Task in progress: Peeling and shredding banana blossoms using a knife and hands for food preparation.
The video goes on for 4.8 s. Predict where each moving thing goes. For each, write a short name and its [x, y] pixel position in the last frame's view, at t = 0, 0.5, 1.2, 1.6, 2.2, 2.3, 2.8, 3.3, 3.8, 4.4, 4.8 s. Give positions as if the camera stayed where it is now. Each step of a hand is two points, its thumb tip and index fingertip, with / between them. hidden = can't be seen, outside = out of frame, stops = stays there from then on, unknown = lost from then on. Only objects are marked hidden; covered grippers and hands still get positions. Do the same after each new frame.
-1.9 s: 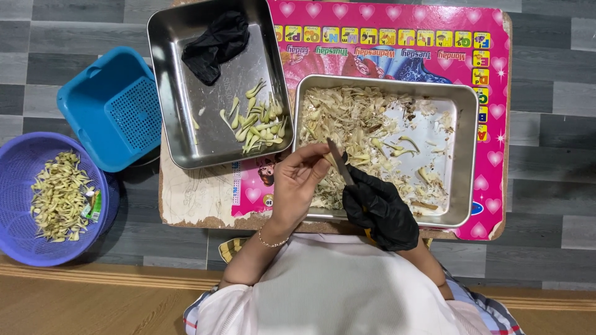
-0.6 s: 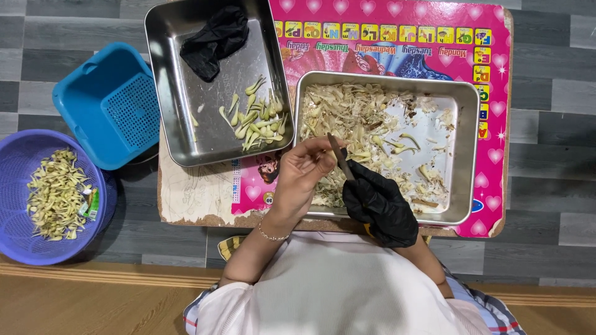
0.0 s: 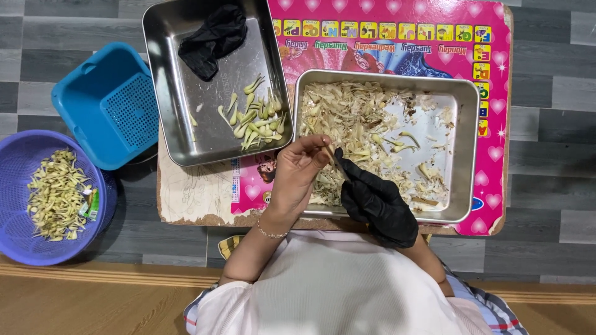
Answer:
small knife with yellow handle: [344, 174] [345, 173] [361, 167] [347, 176] [351, 175] [353, 173] [350, 177] [352, 173] stops
pale yellow bud with papery skin: [328, 153] [331, 152] [332, 151] [333, 153] [336, 154] [335, 154] [339, 159] [340, 162] [342, 162] stops
left hand: [330, 153]/[328, 140] [332, 154]/[331, 139] [334, 156]/[336, 141] [335, 156]/[334, 141] [337, 157]/[336, 143] [336, 158]/[336, 144] [341, 162]/[339, 145] [343, 164]/[341, 151] stops
right hand: [356, 185]/[341, 162] [356, 187]/[342, 162] [370, 181]/[361, 156] [347, 192]/[342, 167] [351, 187]/[346, 164] [360, 182]/[353, 160] [348, 190]/[344, 168] [364, 188]/[351, 159] [363, 185]/[352, 166] [365, 188]/[356, 165] [363, 189]/[353, 154]

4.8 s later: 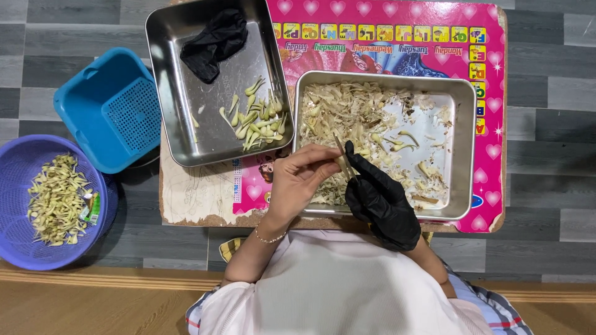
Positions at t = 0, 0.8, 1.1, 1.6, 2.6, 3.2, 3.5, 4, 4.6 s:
right hand: [360, 187]/[349, 153] [358, 185]/[350, 162] [360, 186]/[352, 163] [362, 187]/[354, 164] [360, 187]/[354, 165] [360, 187]/[353, 165] stops

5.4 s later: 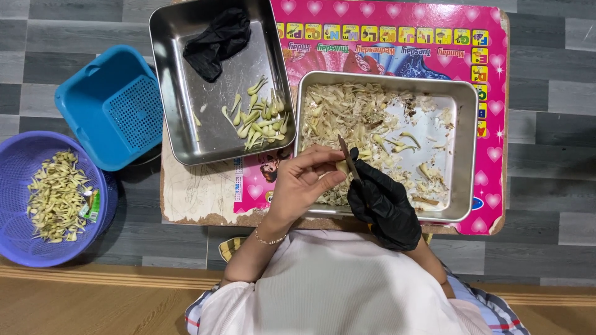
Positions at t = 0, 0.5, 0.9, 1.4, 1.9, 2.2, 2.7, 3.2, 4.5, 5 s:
left hand: [343, 176]/[342, 155] [343, 176]/[343, 155] [344, 175]/[343, 151] [342, 171]/[341, 147] stops

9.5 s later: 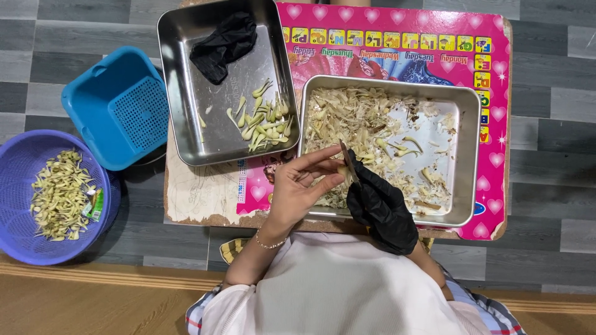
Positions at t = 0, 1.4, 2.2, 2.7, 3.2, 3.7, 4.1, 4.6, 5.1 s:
small knife with yellow handle: [355, 178] [351, 177] [353, 176] [352, 175] [367, 167] [350, 174] [349, 178] [363, 173] [360, 177]
pale yellow bud with papery skin: [345, 172] [342, 168] [345, 167] [343, 166] [336, 160] [340, 163] [336, 164] [341, 161] [346, 164]
left hand: [344, 180]/[338, 149] [342, 175]/[336, 145] [343, 174]/[339, 147] [342, 173]/[338, 147] [334, 162]/[331, 136] [339, 165]/[337, 142] [347, 176]/[338, 143] [348, 171]/[345, 148] [344, 173]/[352, 152]
right hand: [363, 196]/[352, 166] [357, 193]/[350, 157] [365, 193]/[352, 160] [362, 188]/[353, 164] [364, 182]/[351, 159] [360, 187]/[350, 164] [358, 189]/[348, 167] [371, 182]/[362, 162] [365, 188]/[360, 165]

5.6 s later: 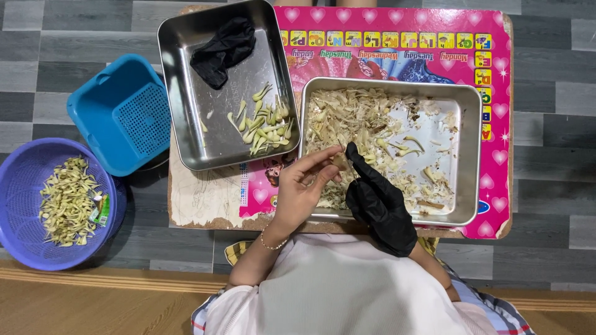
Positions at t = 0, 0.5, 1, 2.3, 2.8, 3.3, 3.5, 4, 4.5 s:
left hand: [337, 168]/[342, 148] [335, 168]/[338, 148] [337, 169]/[338, 149] [347, 178]/[342, 158] stops

